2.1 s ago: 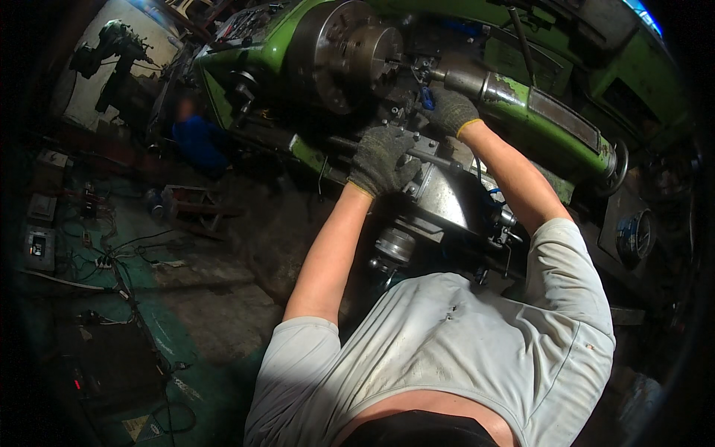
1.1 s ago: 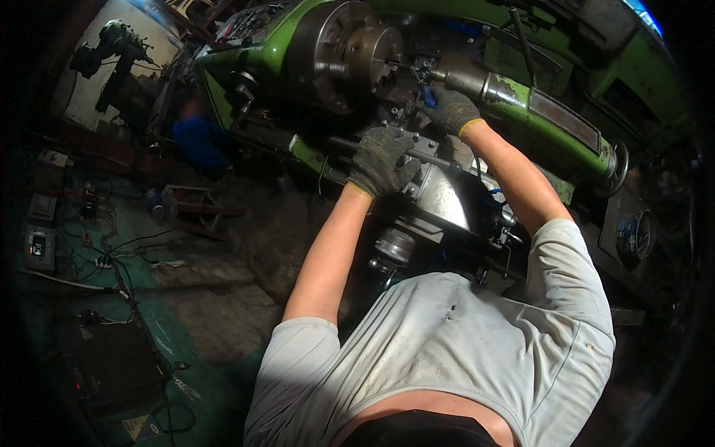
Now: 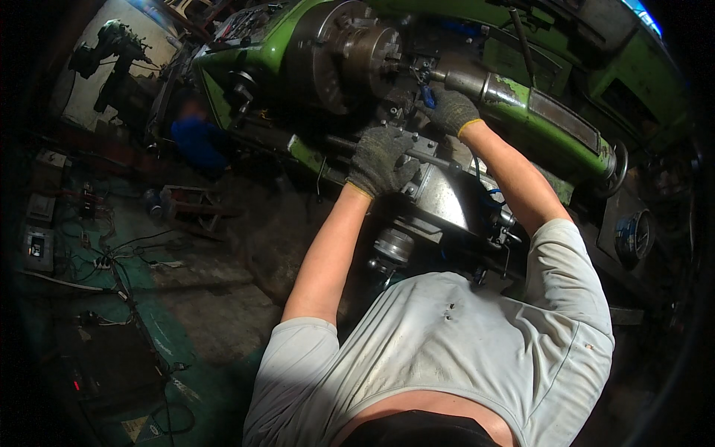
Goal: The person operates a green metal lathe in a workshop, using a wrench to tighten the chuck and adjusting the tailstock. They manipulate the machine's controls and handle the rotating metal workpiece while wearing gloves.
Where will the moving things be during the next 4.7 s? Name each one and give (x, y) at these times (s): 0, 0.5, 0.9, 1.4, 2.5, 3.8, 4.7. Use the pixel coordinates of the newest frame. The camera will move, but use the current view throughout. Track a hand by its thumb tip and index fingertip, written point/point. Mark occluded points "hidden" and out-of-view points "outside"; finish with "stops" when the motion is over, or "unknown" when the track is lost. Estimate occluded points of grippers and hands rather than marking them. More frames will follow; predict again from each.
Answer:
blue air blow gun: (429, 97) (429, 97) (429, 97) (427, 97) (459, 94) (435, 95) (425, 97)
left hand: (415, 160)/(415, 137) (415, 160)/(414, 137) (417, 160)/(415, 137) (416, 160)/(415, 137) (414, 160)/(414, 136) (427, 170)/(421, 141) (422, 165)/(416, 138)
right hand: (418, 105)/(432, 92) (419, 104)/(433, 93) (418, 105)/(433, 93) (417, 104)/(433, 98) (430, 83)/(437, 84) (422, 103)/(430, 85) (419, 103)/(432, 100)

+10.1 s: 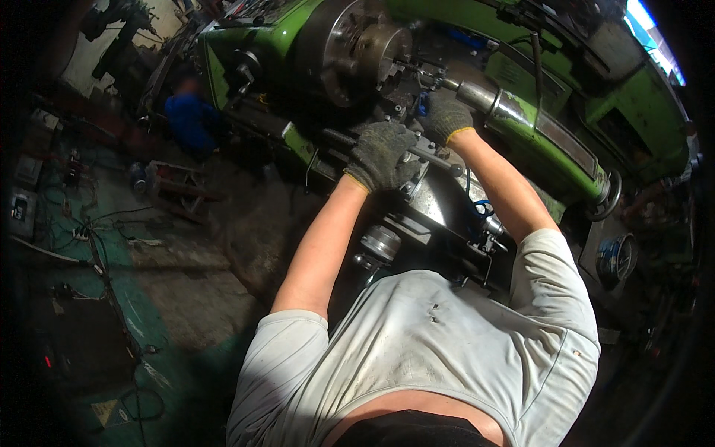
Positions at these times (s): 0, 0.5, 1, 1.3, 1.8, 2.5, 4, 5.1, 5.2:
blue air blow gun: (422, 104) (433, 101) (428, 99) (432, 101) (441, 92) (413, 135) stops
thin bent metal control lever: (309, 168) (309, 168) (309, 168) (309, 168) (309, 168) (309, 168) hidden (322, 172) (324, 171)
left hand: (417, 164)/(418, 136) (418, 163)/(416, 139) (417, 162)/(418, 137) (419, 163)/(418, 138) (420, 162)/(417, 140) (398, 131)/(397, 130) (375, 153)/(370, 136) (320, 188)/(316, 192) (321, 189)/(320, 193)
right hand: (421, 116)/(432, 107) (422, 107)/(436, 97) (418, 108)/(434, 98) (422, 109)/(436, 96) (433, 103)/(447, 89) (415, 175)/(447, 148) (600, 221)/(607, 217) (525, 154)/(541, 141) (530, 149)/(546, 137)

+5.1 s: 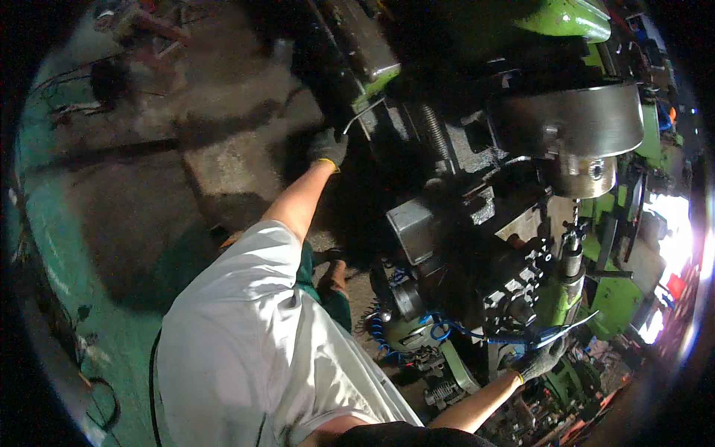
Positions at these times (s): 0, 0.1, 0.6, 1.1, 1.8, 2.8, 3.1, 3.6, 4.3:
long steel chuck wrench: hidden hidden hidden hidden hidden hidden hidden outside (561, 258)
left hand: (345, 136)/(335, 131) (342, 131)/(335, 130) (355, 124)/(356, 140) (497, 1)/outside outside (345, 46)/(353, 51) (375, 29)/(385, 31) outside (477, 223)/(511, 232)
right hand: (554, 334)/(566, 330) (558, 330)/(570, 325) (545, 336)/(542, 337) (544, 320)/(545, 313) (377, 345)/(380, 346) (352, 301)/(351, 301) (352, 321)/(355, 325) (486, 403)/(488, 406) (553, 340)/(606, 345)

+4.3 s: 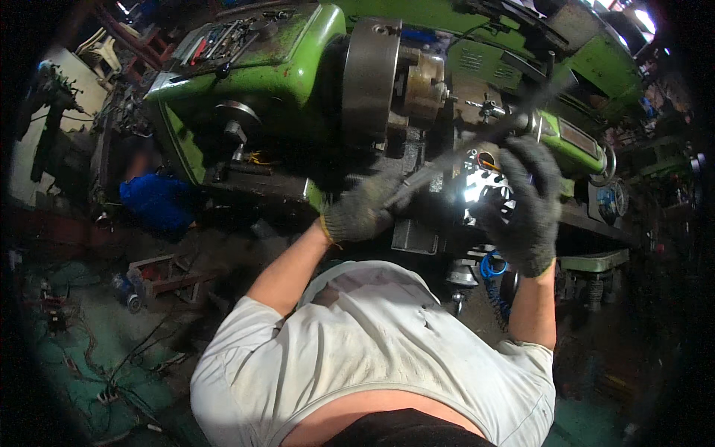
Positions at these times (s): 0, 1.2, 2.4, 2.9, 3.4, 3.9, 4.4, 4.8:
long steel chuck wrench: (452, 156) (480, 117) (487, 49) (487, 48) (487, 44) (482, 44) (484, 45) (483, 52)
round metal lathe chuck: (385, 87) (385, 75) (403, 77) stops
left hand: (385, 209)/(404, 190) (400, 81)/(380, 43) (436, 44)/(424, 10) (441, 31)/(429, 23) (449, 30)/(427, 27) (442, 31)/(415, 24) (451, 34)/(417, 24) (462, 37)/(430, 26)
right hand: (480, 199)/(498, 154) (481, 130)/(488, 123) (474, 48)/(463, 33) (550, 92)/(554, 91) (545, 85)/(554, 84) (532, 77)/(544, 80) (537, 83)/(551, 77) (547, 75)/(551, 67)

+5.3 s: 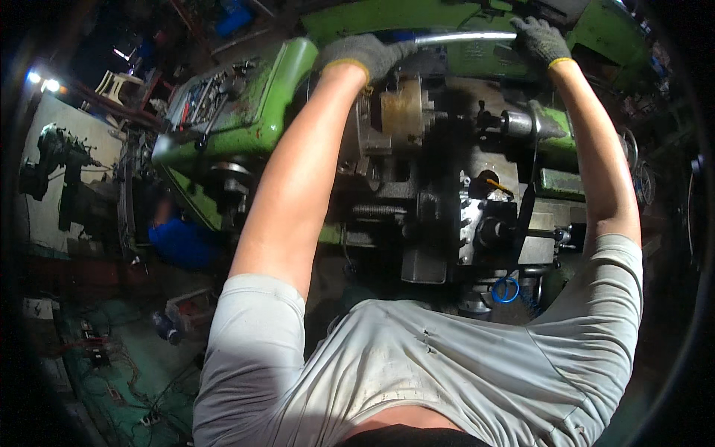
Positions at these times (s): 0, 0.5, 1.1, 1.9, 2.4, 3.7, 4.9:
long steel chuck wrench: (447, 39) (412, 41) (390, 33) (407, 127) (444, 30) (445, 38) hidden
small metal workpiece: (440, 116) (440, 116) (440, 116) (440, 116) (440, 116) (480, 119) hidden
left hand: (414, 46)/(374, 54) (407, 67)/(385, 37) (439, 43)/(430, 24) (400, 45)/(407, 36) (435, 36)/(413, 32) (429, 37)/(406, 31) (425, 33)/(404, 26)
right hand: (520, 39)/(512, 17) (473, 3)/outside (582, 126)/(589, 67) (409, 222)/(409, 211) (445, 126)/(448, 125) (471, 109)/(478, 108) (424, 207)/(436, 194)

